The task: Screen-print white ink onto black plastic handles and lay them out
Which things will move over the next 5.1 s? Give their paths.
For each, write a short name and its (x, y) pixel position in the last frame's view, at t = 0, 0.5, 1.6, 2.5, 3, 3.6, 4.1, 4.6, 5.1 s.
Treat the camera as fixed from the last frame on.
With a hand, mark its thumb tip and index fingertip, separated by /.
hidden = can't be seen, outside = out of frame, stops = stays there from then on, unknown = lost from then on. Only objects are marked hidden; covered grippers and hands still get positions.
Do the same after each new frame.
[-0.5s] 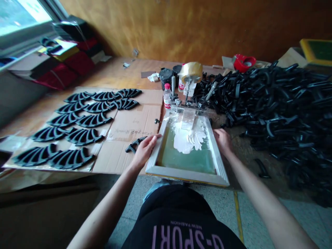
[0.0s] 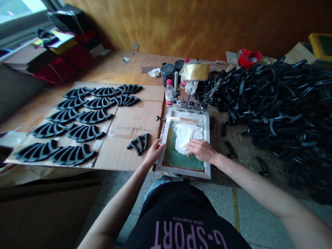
screen-printing frame with yellow edge: (185, 142) (185, 142) (205, 106) (195, 129) (185, 142) (185, 143) (204, 112) (203, 110) (203, 110)
small ink-stained squeegee: (190, 143) (189, 139) (193, 91) (193, 91) (187, 136) (190, 143) (194, 94) stops
black plastic handle: (230, 149) (230, 149) (230, 149) (230, 149) (230, 149) (230, 149) (230, 149) (168, 151) (128, 152)
left hand: (165, 144)/(163, 139) (165, 144)/(163, 138) (139, 144)/(146, 150) (150, 113)/(165, 117) (165, 144)/(163, 137) (165, 143)/(163, 138) (148, 98)/(164, 102) (167, 148)/(172, 153) (133, 149)/(136, 155)
right hand: (191, 147)/(189, 149) (186, 144)/(184, 142) (220, 144)/(220, 138) (203, 137)/(197, 134) (189, 138)/(187, 138) (189, 147)/(184, 146) (207, 126)/(209, 126) (189, 143)/(189, 146) (223, 129)/(222, 128)

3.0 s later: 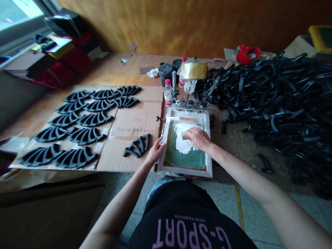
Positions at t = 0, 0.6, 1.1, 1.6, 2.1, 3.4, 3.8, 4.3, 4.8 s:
screen-printing frame with yellow edge: (186, 141) (186, 142) (204, 111) (202, 108) stops
small ink-stained squeegee: (188, 135) (191, 142) (192, 93) stops
black plastic handle: (147, 141) (147, 141) (147, 141) (147, 141) (147, 141) (131, 109) (125, 108) (131, 112) (131, 112)
black plastic handle: (143, 143) (143, 143) (143, 143) (143, 143) (143, 143) (127, 110) (122, 109) (125, 112) (125, 112)
black plastic handle: (138, 146) (138, 146) (138, 146) (138, 146) (138, 146) (120, 108) (116, 109) (120, 113) (120, 113)
black plastic handle: (131, 151) (131, 151) (131, 151) (131, 151) (131, 151) (112, 107) (109, 109) (115, 114) (115, 114)
black plastic handle: (232, 148) (232, 148) (232, 148) (168, 152) (129, 153) (111, 111) (105, 112) (110, 116) (110, 116)
black plastic handle: (225, 127) (225, 127) (225, 127) (225, 127) (226, 125) (189, 143) stops
left hand: (165, 144)/(163, 138) (165, 144)/(163, 138) (146, 99)/(162, 103) (168, 149)/(173, 153) (134, 151)/(137, 157) (132, 120)/(130, 115) (126, 118)/(123, 114) (140, 135)/(137, 131) (144, 102)/(160, 101)
right hand: (190, 137)/(187, 137) (190, 146)/(185, 145) (207, 125)/(209, 125) (189, 143)/(189, 145) (223, 127)/(222, 126) (144, 155)/(142, 142) (146, 156)/(142, 142) (154, 148)/(154, 142) (202, 143)/(200, 140)

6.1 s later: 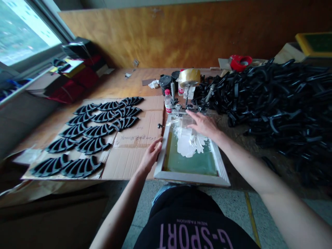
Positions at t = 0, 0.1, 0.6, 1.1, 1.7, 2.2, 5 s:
screen-printing frame with yellow edge: (190, 149) (194, 137) (197, 111) (197, 111) (198, 127) (188, 147) (200, 112)
small ink-stained squeegee: (189, 122) (189, 122) (189, 122) (189, 122) (189, 122) (189, 130) (192, 103)
black plastic handle: hidden hidden (179, 152) (163, 152) (147, 152) stops
black plastic handle: (270, 165) (270, 165) (270, 165) (265, 160) (190, 147) hidden hidden
left hand: (162, 144)/(163, 140) (152, 126)/(162, 129) (183, 150)/(187, 155) unknown
right hand: (191, 124)/(189, 110) (209, 112)/(210, 108) (186, 152)/(186, 151) (265, 157)/(260, 156) (195, 151)/(190, 147) (188, 135)/(187, 130) (251, 106)/(252, 103)

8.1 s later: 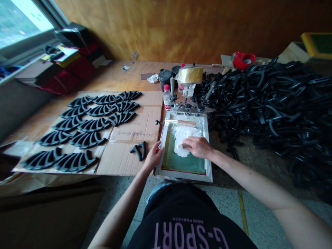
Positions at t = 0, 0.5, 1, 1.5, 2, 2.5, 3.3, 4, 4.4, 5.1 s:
screen-printing frame with yellow edge: (185, 145) (201, 109) (201, 107) (201, 107) (190, 141) (185, 144) (187, 145) (192, 107) (192, 107) (193, 129)
small ink-stained squeegee: (187, 142) (190, 95) (190, 95) (190, 95) (190, 95) (187, 142) (189, 96) stops
black plastic handle: hidden (188, 146) (157, 150) (149, 151) (135, 154) stops
black plastic handle: hidden hidden hidden (205, 142) hidden hidden hidden (170, 154) (126, 161) (128, 159)
black plastic handle: hidden hidden hidden hidden hidden hidden hidden (233, 139) (227, 136) (186, 148)
left hand: (164, 148)/(162, 142) (144, 107)/(159, 108) (158, 147)/(163, 153) unknown
right hand: (184, 147)/(180, 144) (205, 128)/(207, 130) (201, 150)/(200, 148) (207, 146)/(205, 141) (205, 138)/(201, 138) (188, 144)/(186, 146) (193, 117)/(193, 105) (185, 152)/(185, 154) (227, 135)/(229, 135) (192, 150)/(188, 145)

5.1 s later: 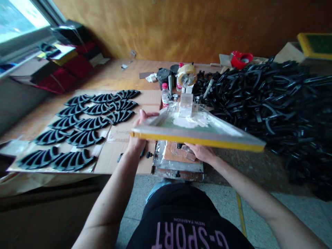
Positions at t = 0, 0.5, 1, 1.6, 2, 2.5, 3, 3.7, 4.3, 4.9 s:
screen-printing frame with yellow edge: (191, 126) (183, 142) (183, 143) (193, 118) (197, 105) (197, 105) (200, 103) (182, 142) (182, 142) (201, 102)
small ink-stained squeegee: (186, 105) (183, 131) (186, 147) (187, 98) (187, 98) (187, 98) (187, 98) (182, 130) (185, 144) hidden
black plastic handle: (184, 146) hidden hidden (184, 143) (177, 145) hidden hidden (121, 159) stops
black plastic handle: hidden (233, 141) (233, 141) (233, 141) (233, 141) (207, 142) (184, 144) hidden hidden (186, 144)
left hand: (145, 112)/(158, 120) (162, 147)/(160, 142) (162, 146)/(161, 143) (139, 106)/(155, 109) (177, 145)/(183, 150) unknown
right hand: (190, 148)/(186, 143) (183, 136)/(182, 135) (186, 150)/(183, 150) (207, 116)/(207, 116) (180, 148)/(182, 149) unknown

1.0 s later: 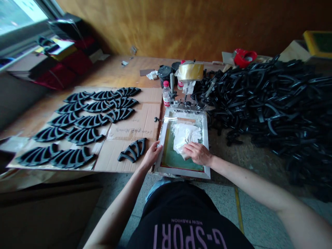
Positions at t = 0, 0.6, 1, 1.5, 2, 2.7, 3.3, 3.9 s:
screen-printing frame with yellow edge: (184, 142) (196, 118) (201, 104) (201, 104) (204, 102) (183, 141) (183, 142) (205, 101)
small ink-stained squeegee: (188, 147) (191, 96) (191, 96) (191, 96) (191, 96) (185, 130) (188, 144) hidden
black plastic handle: hidden (186, 143) (178, 144) hidden hidden (122, 158) stops
black plastic handle: (234, 141) (234, 141) (234, 141) (208, 142) (185, 143) hidden hidden (187, 143)
left hand: (163, 145)/(161, 142) (141, 104)/(157, 107) (179, 145)/(184, 149) unknown
right hand: (187, 149)/(184, 150) (209, 115)/(209, 115) (181, 148)/(183, 148) unknown

